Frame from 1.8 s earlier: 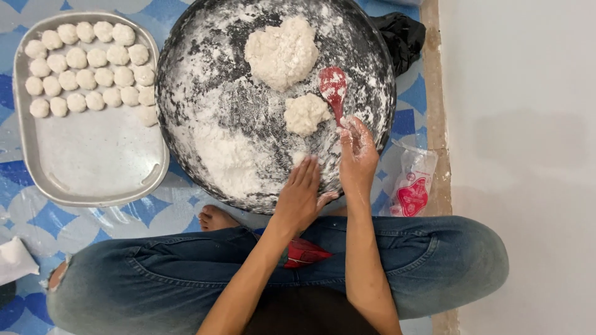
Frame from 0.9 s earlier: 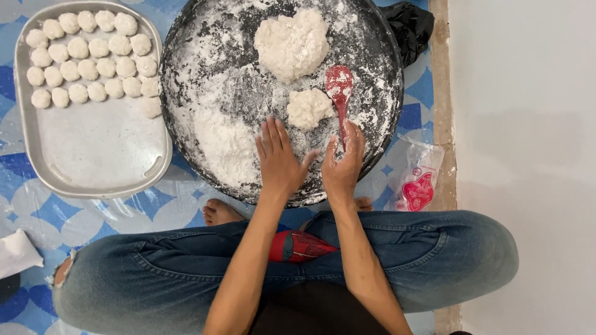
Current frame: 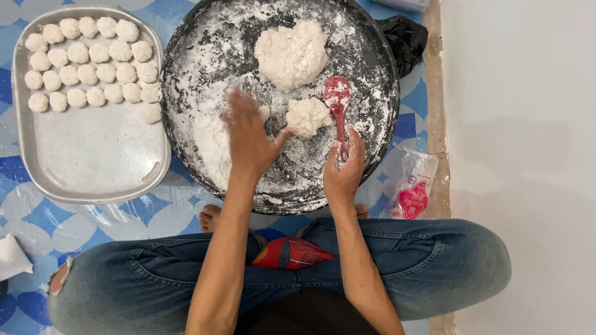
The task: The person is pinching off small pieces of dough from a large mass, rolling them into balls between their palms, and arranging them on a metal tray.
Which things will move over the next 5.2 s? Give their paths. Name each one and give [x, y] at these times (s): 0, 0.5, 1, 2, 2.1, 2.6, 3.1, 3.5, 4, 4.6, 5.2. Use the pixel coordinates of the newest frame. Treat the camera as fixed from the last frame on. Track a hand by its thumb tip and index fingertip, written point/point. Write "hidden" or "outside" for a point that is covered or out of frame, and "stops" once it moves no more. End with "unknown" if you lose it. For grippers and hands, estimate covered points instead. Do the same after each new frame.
small dough ball: [264, 114] [269, 126] [275, 139] [273, 136] [273, 136] [274, 137] [297, 153] [293, 149] [295, 154] [268, 140] [268, 139]
left hand: [296, 124]/[248, 94] [312, 150]/[273, 123] [292, 139]/[268, 116] [262, 138]/[259, 112] [271, 141]/[263, 109] [270, 148]/[267, 122] [296, 167]/[290, 127] [293, 159]/[296, 137] [293, 156]/[294, 143] [257, 133]/[245, 110] [260, 133]/[253, 113]
right hand: [335, 143]/[347, 125] [333, 144]/[346, 123] [316, 147]/[338, 124] [316, 146]/[342, 109] [312, 151]/[333, 117] [309, 154]/[320, 126] [301, 155]/[301, 135] [304, 164]/[305, 139] [305, 159]/[310, 148] [316, 134]/[326, 113] [308, 144]/[314, 122]

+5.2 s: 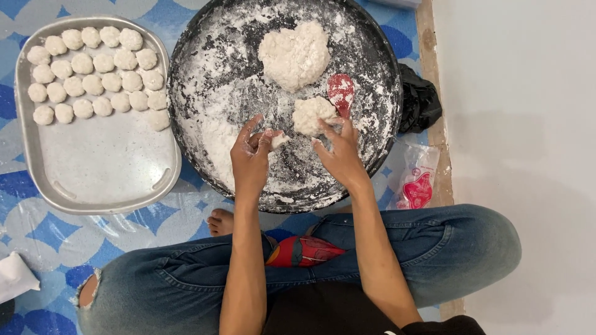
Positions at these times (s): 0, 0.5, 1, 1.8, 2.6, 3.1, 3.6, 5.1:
small dough ball: [277, 140] [304, 144] [296, 145] hidden [275, 126] [278, 127] [281, 129] hidden
left hand: [269, 135]/[260, 115] [275, 131]/[289, 116] [242, 129]/[238, 112] [315, 155]/[291, 128] [304, 127]/[258, 96] [306, 120]/[260, 88] [316, 146]/[291, 115] [233, 132]/[230, 124]
right hand: [315, 143]/[318, 121] [290, 146]/[303, 112] [290, 153]/[296, 119] [320, 138]/[326, 117] [340, 133]/[345, 108] [339, 129]/[344, 107] [335, 132]/[339, 108] [255, 164]/[256, 141]

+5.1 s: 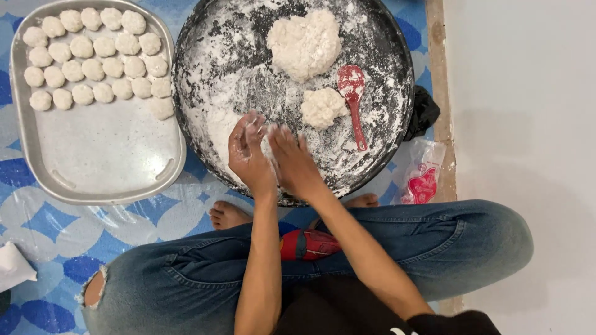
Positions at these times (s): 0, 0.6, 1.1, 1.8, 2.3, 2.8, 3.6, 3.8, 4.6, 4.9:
small dough ball: hidden hidden hidden hidden hidden [300, 142] [291, 135] [294, 129] [287, 123] [322, 136]
left hand: [251, 124]/[247, 116] [251, 132]/[244, 113] [329, 150]/[302, 129] [317, 129]/[278, 106] [323, 142]/[292, 117] [344, 158]/[322, 129] [319, 159]/[298, 132] [313, 150]/[285, 121] [289, 129]/[280, 107] [311, 132]/[314, 121]
right hand: [269, 157]/[270, 133] [276, 166]/[282, 139] [351, 134]/[353, 110] [357, 134]/[361, 109] [354, 134]/[357, 109] [353, 131]/[356, 107] [352, 132]/[356, 107] [353, 131]/[357, 106] [350, 134]/[352, 110] [317, 141]/[338, 111]

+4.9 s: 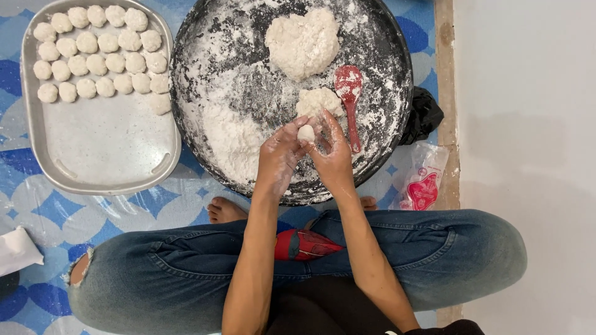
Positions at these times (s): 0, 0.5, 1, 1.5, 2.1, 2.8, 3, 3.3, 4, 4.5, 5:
small dough ball: [306, 134] [307, 136] [304, 142] [303, 136] [301, 142] [315, 148] [342, 153] [328, 156] [295, 165] [281, 167] [268, 158]
left hand: [295, 129]/[300, 119] [300, 134]/[302, 124] [306, 146]/[300, 122] [304, 141]/[300, 118] [269, 122]/[267, 104] [270, 124]/[255, 112] [275, 129]/[263, 110] [279, 125]/[267, 113] [271, 125]/[264, 113] [264, 121]/[253, 111] [246, 118]/[229, 105]
right hand: [300, 139]/[323, 110] [300, 143]/[322, 108] [304, 153]/[321, 111] [302, 147]/[314, 111] [298, 142]/[301, 128] [291, 173]/[312, 156] [332, 153]/[338, 180] [324, 161]/[342, 145] [280, 187]/[289, 168] [277, 187]/[298, 160] [253, 192]/[271, 161]

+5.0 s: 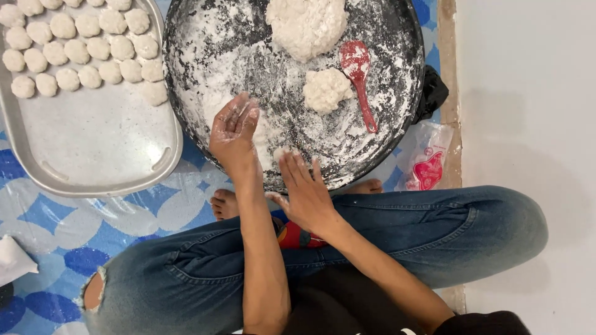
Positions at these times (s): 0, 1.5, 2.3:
small dough ball: [280, 154] [258, 91] [277, 76]
left hand: [256, 113]/[236, 100] [235, 109]/[221, 94] [240, 109]/[225, 92]
right hand: [269, 192]/[282, 157] [255, 128]/[253, 95] [257, 109]/[278, 80]

